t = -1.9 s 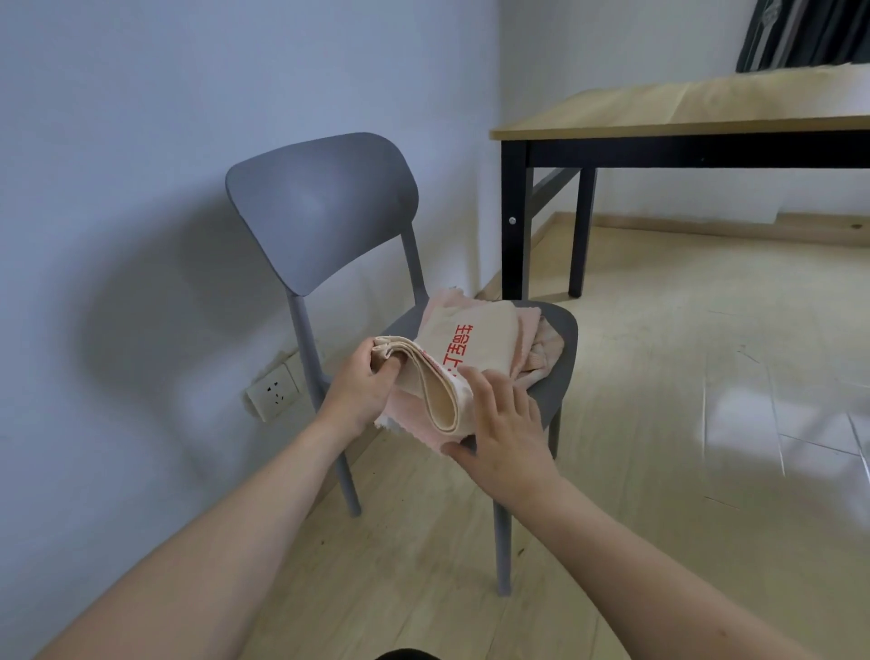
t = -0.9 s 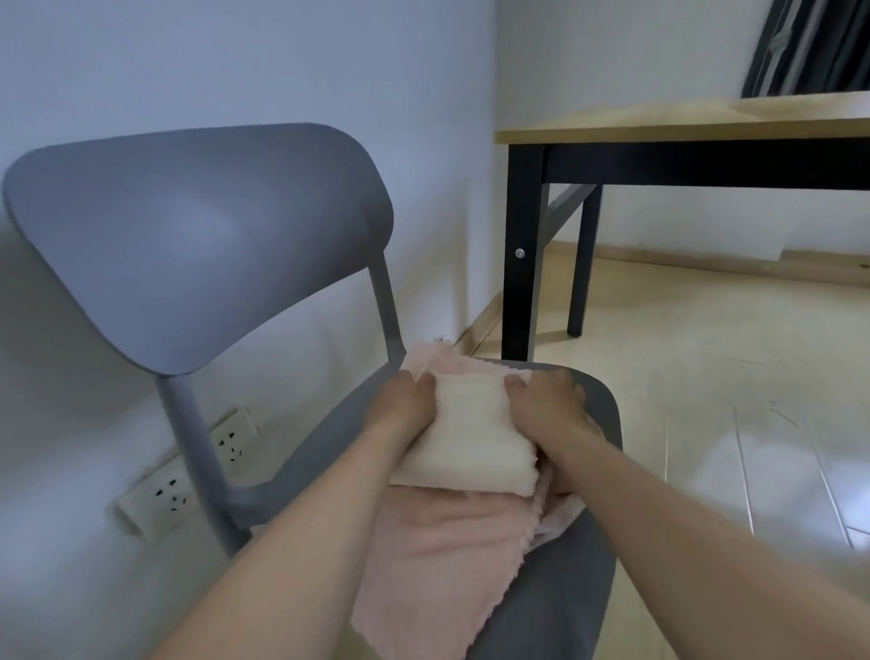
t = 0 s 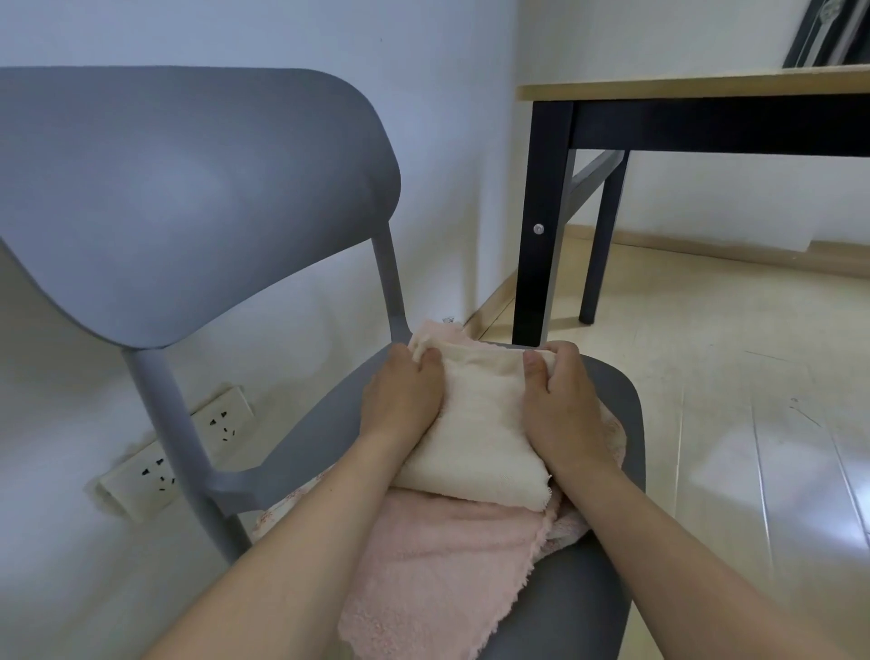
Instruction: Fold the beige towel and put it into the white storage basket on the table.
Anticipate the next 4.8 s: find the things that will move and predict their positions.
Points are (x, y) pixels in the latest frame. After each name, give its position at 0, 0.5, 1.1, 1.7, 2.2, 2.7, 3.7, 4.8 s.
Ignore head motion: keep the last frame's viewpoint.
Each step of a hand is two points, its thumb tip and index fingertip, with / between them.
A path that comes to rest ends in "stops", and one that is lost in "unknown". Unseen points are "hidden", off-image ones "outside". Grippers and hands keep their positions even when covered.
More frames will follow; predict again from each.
beige towel with red lettering: (478, 427) (472, 442) (496, 532) (456, 506) (457, 510) (448, 441) (457, 442) (545, 534)
left hand: (428, 346)/(422, 365) (406, 257)/(418, 279) (374, 368)/(408, 378) (372, 430)/(375, 404) (399, 600)/(436, 552) (393, 406)/(396, 414) (392, 387)/(393, 427) (385, 444)/(204, 496)
right hand: (532, 347)/(531, 348) (542, 319)/(524, 348) (542, 345)/(538, 374) (507, 415)/(501, 373) (560, 577)/(524, 520) (506, 376)/(514, 388) (474, 359)/(492, 358) (687, 232)/(631, 340)

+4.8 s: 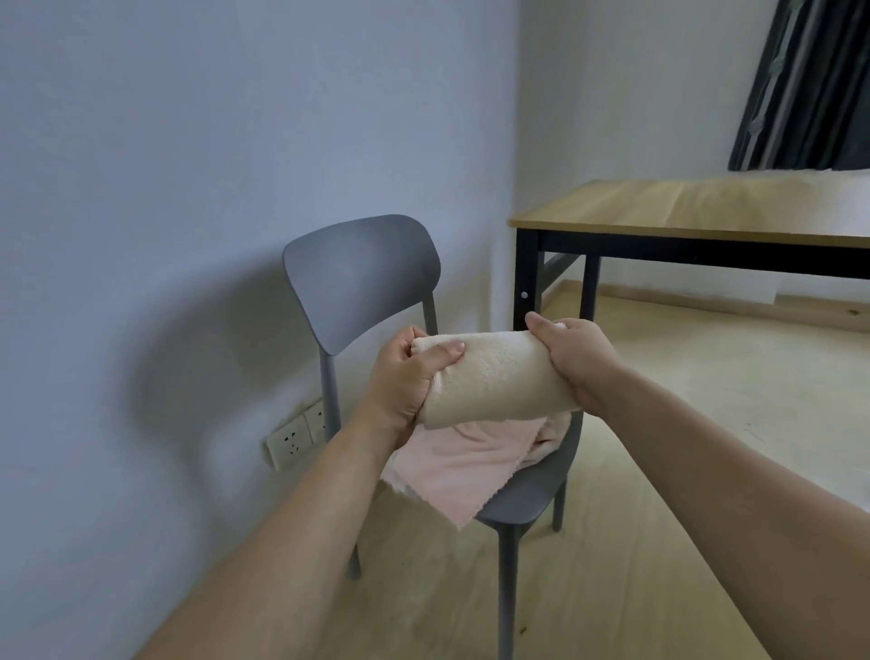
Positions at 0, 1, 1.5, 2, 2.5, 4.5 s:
beige towel with red lettering: (495, 378) (640, 42) outside outside outside outside
left hand: (464, 348)/(434, 358) (580, 120)/(572, 155) outside outside outside outside
right hand: (529, 313)/(525, 341) (647, 108)/(663, 103) outside outside outside outside

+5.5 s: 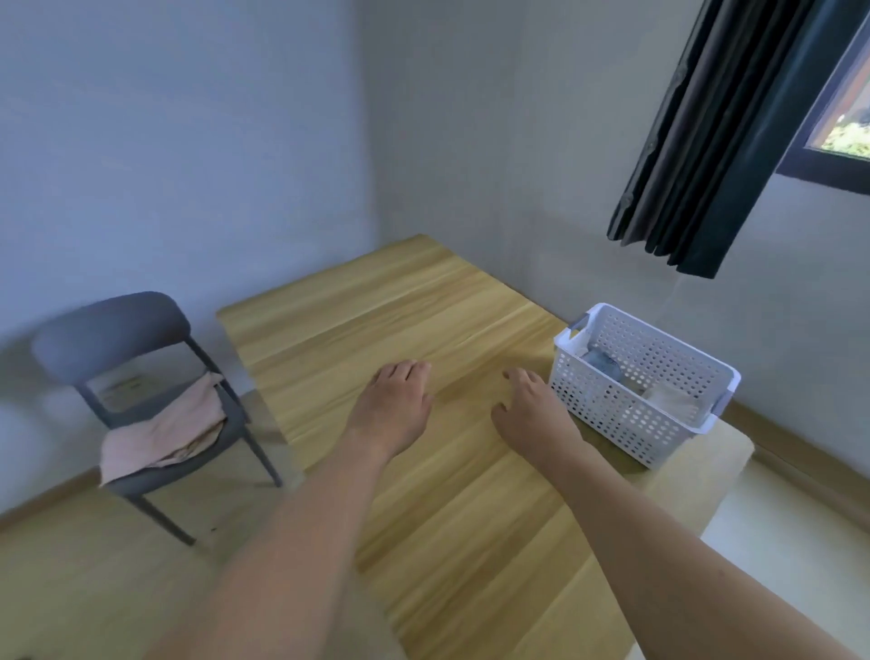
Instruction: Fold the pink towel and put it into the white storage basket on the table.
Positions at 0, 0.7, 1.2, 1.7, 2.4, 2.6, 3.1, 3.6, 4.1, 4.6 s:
pink towel with scalloped edges: (166, 429) (166, 429) (166, 429) (166, 429) (149, 433) (146, 436) (84, 424) (17, 451) (37, 443) (47, 463)
left hand: (431, 387)/(424, 356) (145, 361)/(159, 333) outside/(10, 340) (15, 356)/(36, 354) (168, 448)/(168, 447) (168, 442)/(165, 447) (69, 396)/(70, 400) outside outside (4, 449)/(6, 453)
right hand: (504, 404)/(506, 374) (211, 368)/(238, 338) (34, 349)/(67, 328) (69, 349)/(87, 338) (193, 436)/(194, 432) (189, 435)/(189, 435) (99, 397)/(105, 399) (29, 414)/(42, 411) (50, 407)/(62, 406) (99, 463)/(112, 452)

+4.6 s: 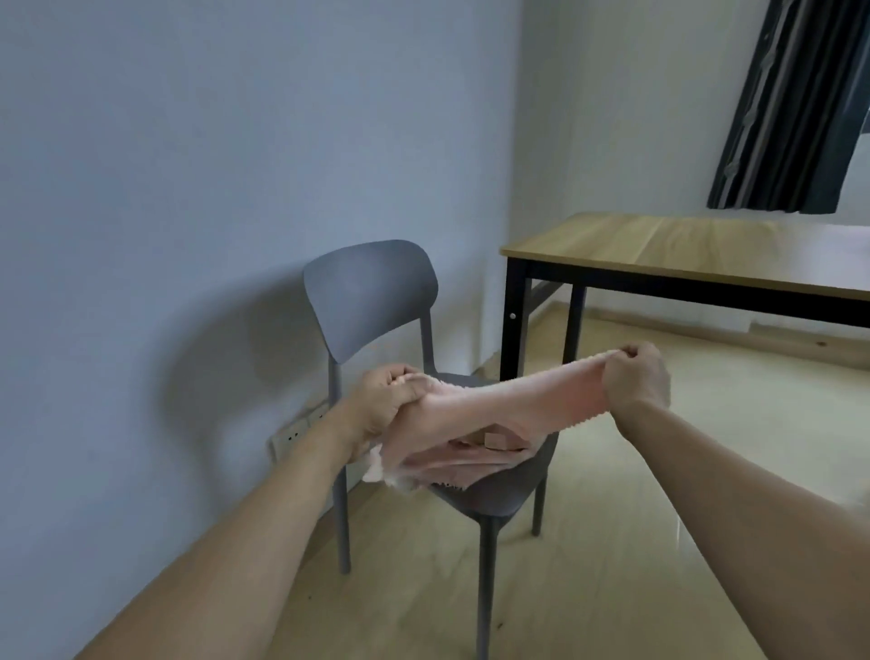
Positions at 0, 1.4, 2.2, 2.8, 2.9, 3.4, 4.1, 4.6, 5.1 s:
pink towel with scalloped edges: (489, 408) (464, 478) (456, 459) (469, 483) (466, 483) (492, 480) (517, 488) (473, 473) (477, 465)
left hand: (428, 383)/(434, 390) (380, 468)/(377, 478) (369, 433)/(377, 442) (407, 448)/(403, 456) (388, 453)/(390, 442) (410, 433)/(413, 444) (467, 464)/(455, 486) (406, 484)/(416, 490) (402, 478)/(413, 476)
right hand: (624, 360)/(613, 351) (497, 418)/(507, 427) (506, 395)/(506, 402) (534, 440)/(522, 431) (540, 436)/(526, 420) (593, 433)/(583, 426) (602, 365)/(589, 380) (496, 405)/(508, 398) (524, 401)/(523, 403)

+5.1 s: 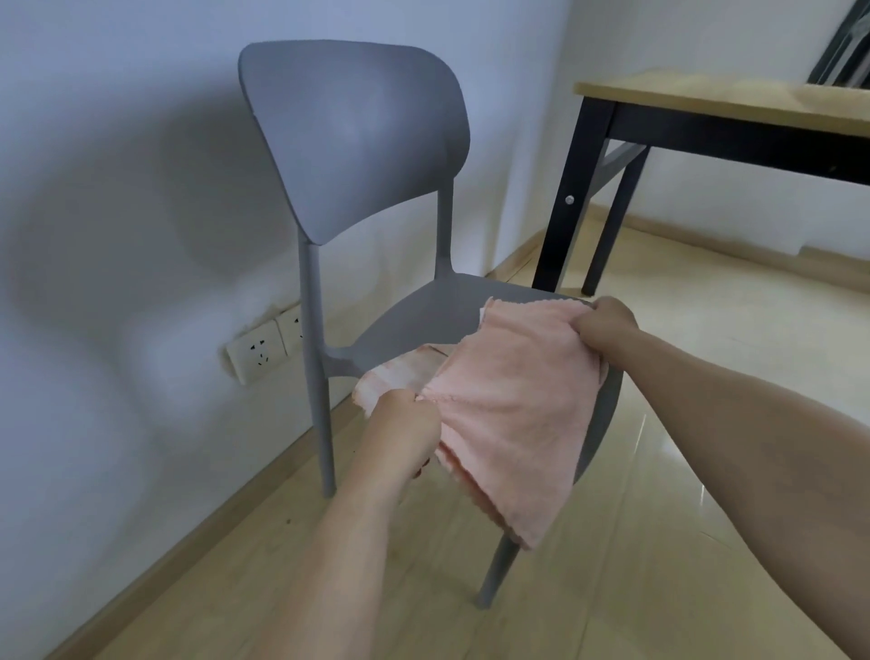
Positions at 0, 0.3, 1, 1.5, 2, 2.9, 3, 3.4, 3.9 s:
pink towel with scalloped edges: (517, 406) (512, 406) (537, 414) (555, 404) (547, 403) (528, 350) (525, 359) (529, 359) (556, 316)
left hand: (413, 425)/(429, 424) (415, 432)/(435, 426) (456, 464)/(474, 423) (477, 413)/(472, 435) (467, 407)/(476, 424) (476, 289)/(469, 301) (474, 302)/(458, 308) (495, 297)/(488, 305) (470, 266)/(483, 273)
right hand: (583, 319)/(580, 321) (560, 366)/(595, 328) (540, 507)/(533, 498) (620, 490)/(589, 436) (574, 459)/(575, 443) (580, 272)/(578, 301) (574, 275)/(579, 305) (566, 327)/(568, 317) (599, 260)/(592, 258)

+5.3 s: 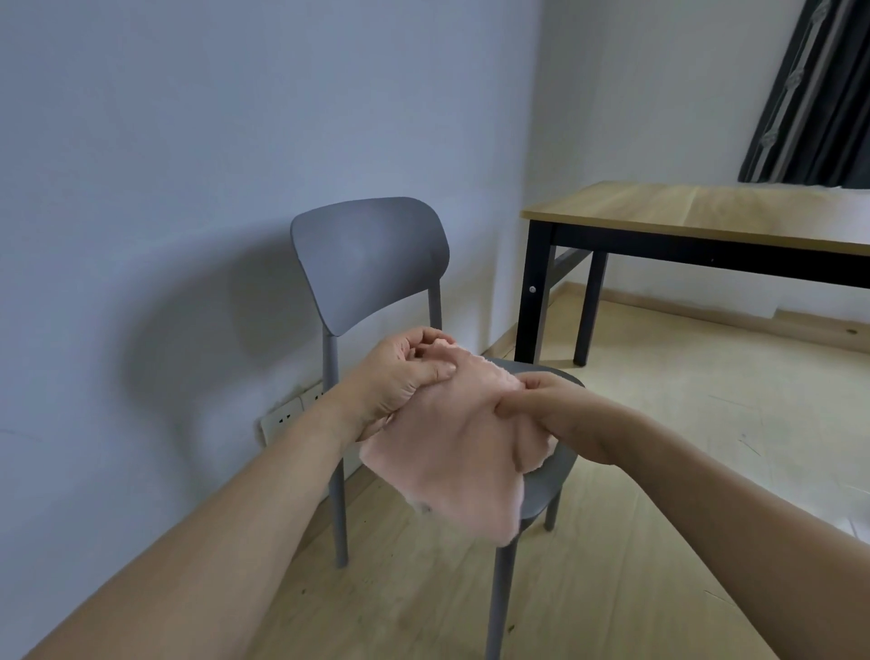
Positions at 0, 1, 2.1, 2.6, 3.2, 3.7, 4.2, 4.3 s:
pink towel with scalloped edges: (455, 442) (489, 402) (463, 441) (503, 395) (533, 349) (546, 367) (563, 288) (581, 237)
left hand: (456, 368)/(460, 348) (453, 424)/(464, 411) (450, 417)/(422, 434) (445, 383)/(447, 387) (456, 345)/(448, 315) (496, 338)/(516, 324) (547, 249)/(544, 237) (559, 198)/(565, 195)
right hand: (494, 408)/(484, 411) (522, 416)/(514, 393) (483, 401)/(493, 415) (546, 379)/(541, 380) (588, 368)/(601, 385) (540, 416)/(536, 305) (567, 295)/(572, 281) (589, 243)/(591, 236)

